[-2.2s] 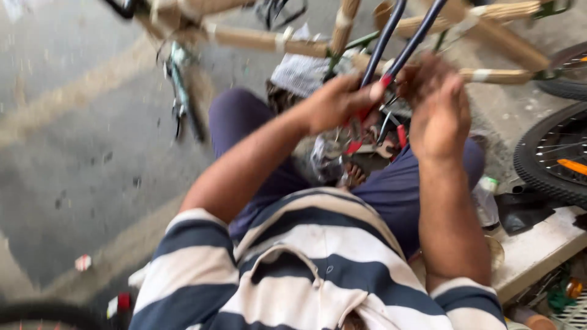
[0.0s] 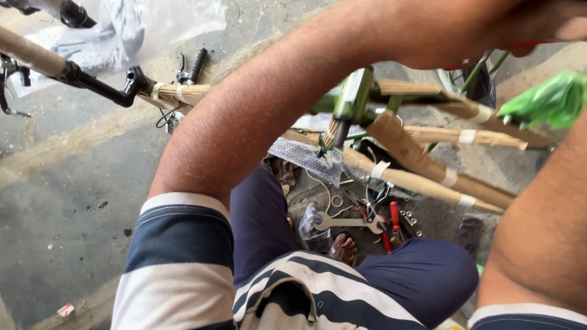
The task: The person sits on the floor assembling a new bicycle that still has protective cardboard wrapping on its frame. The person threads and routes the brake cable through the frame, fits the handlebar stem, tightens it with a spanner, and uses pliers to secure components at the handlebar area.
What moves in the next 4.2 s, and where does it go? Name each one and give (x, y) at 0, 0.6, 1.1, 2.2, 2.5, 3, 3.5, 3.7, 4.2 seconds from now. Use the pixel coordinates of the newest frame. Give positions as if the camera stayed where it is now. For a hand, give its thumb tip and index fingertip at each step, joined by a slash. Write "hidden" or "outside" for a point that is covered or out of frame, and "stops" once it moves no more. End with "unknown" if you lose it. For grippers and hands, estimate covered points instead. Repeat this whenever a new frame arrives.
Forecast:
red pliers with dark blue handles: (518, 46) (444, 21) (446, 24) (426, 18) (299, 8) (321, 10) (364, 16) (305, 5) outside
left hand: (542, 32)/(556, 25) (411, 44)/(407, 45) (438, 59)/(447, 42) (422, 48)/(421, 35) (344, 20)/(369, 25) (372, 38)/(382, 41) (391, 29)/(401, 29) outside/(360, 14) outside/(348, 24)
right hand: outside/(563, 10) outside outside outside outside outside outside outside outside

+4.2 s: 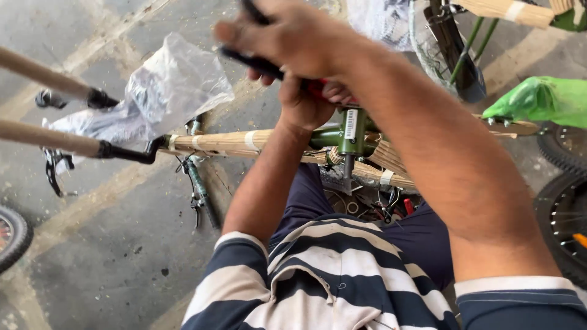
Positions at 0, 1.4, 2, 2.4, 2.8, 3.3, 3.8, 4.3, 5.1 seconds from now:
red pliers with dark blue handles: (289, 70) (429, 55) (426, 59) (338, 66) (432, 67) (342, 60) (434, 65) (402, 54) (413, 55)
left hand: (313, 60)/(338, 75) (413, 74)/(400, 79) (408, 78)/(397, 85) (342, 63)/(366, 75) (440, 75)/(420, 91) (360, 84)/(384, 68) (447, 71)/(437, 88) (405, 100)/(408, 68) (396, 35)/(409, 52)
right hand: (227, 34)/(225, 20) (474, 23)/(396, 17) (502, 18)/(419, 17) (347, 23)/(293, 11) (552, 24)/outside (331, 7)/(299, 18) (541, 12)/outside outside outside/(437, 18)

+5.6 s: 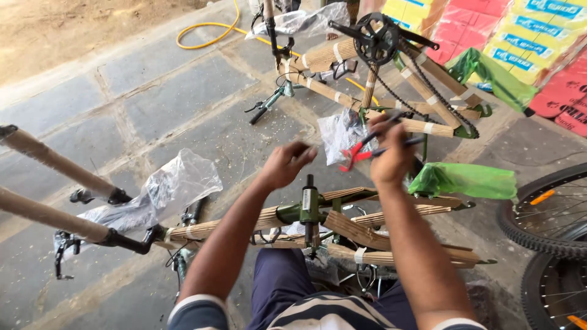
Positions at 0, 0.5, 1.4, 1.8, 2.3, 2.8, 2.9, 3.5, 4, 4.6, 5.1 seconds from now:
red pliers with dark blue handles: (371, 147) (357, 162) (358, 163) (367, 164) (334, 160) (318, 164) (317, 164) (313, 163) (313, 163) (310, 173) (308, 175)
left hand: (317, 155)/(312, 153) (311, 174)/(312, 188) (312, 178)/(314, 188) (312, 166)/(314, 168) (334, 178)/(337, 166) (322, 182)/(325, 172) (320, 183)/(324, 173) (296, 185)/(285, 168) (311, 126)/(367, 126) (339, 132)/(357, 123) (350, 137)/(351, 130)
right hand: (394, 126)/(374, 131) (350, 145)/(342, 152) (355, 147)/(345, 153) (379, 139)/(372, 146) (355, 133)/(323, 138) (329, 147)/(301, 149) (329, 146)/(301, 152) (320, 135)/(315, 157) (317, 126)/(299, 119) (310, 155)/(289, 151) (308, 152)/(294, 156)

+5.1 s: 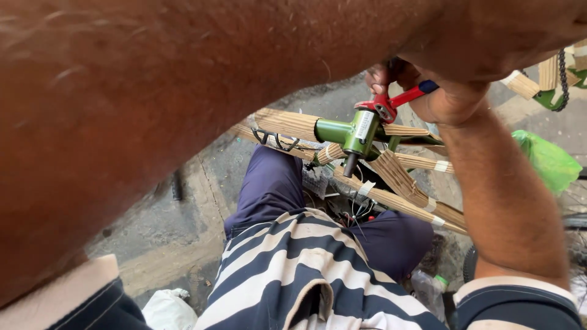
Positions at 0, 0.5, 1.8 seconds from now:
red pliers with dark blue handles: (396, 90) (347, 83) (395, 95)
left hand: (488, 54)/(504, 43) (333, 23)/(337, 12) (475, 72)/(497, 50)
right hand: (421, 54)/(384, 51) (316, 62)/(309, 70) (436, 74)/(380, 63)

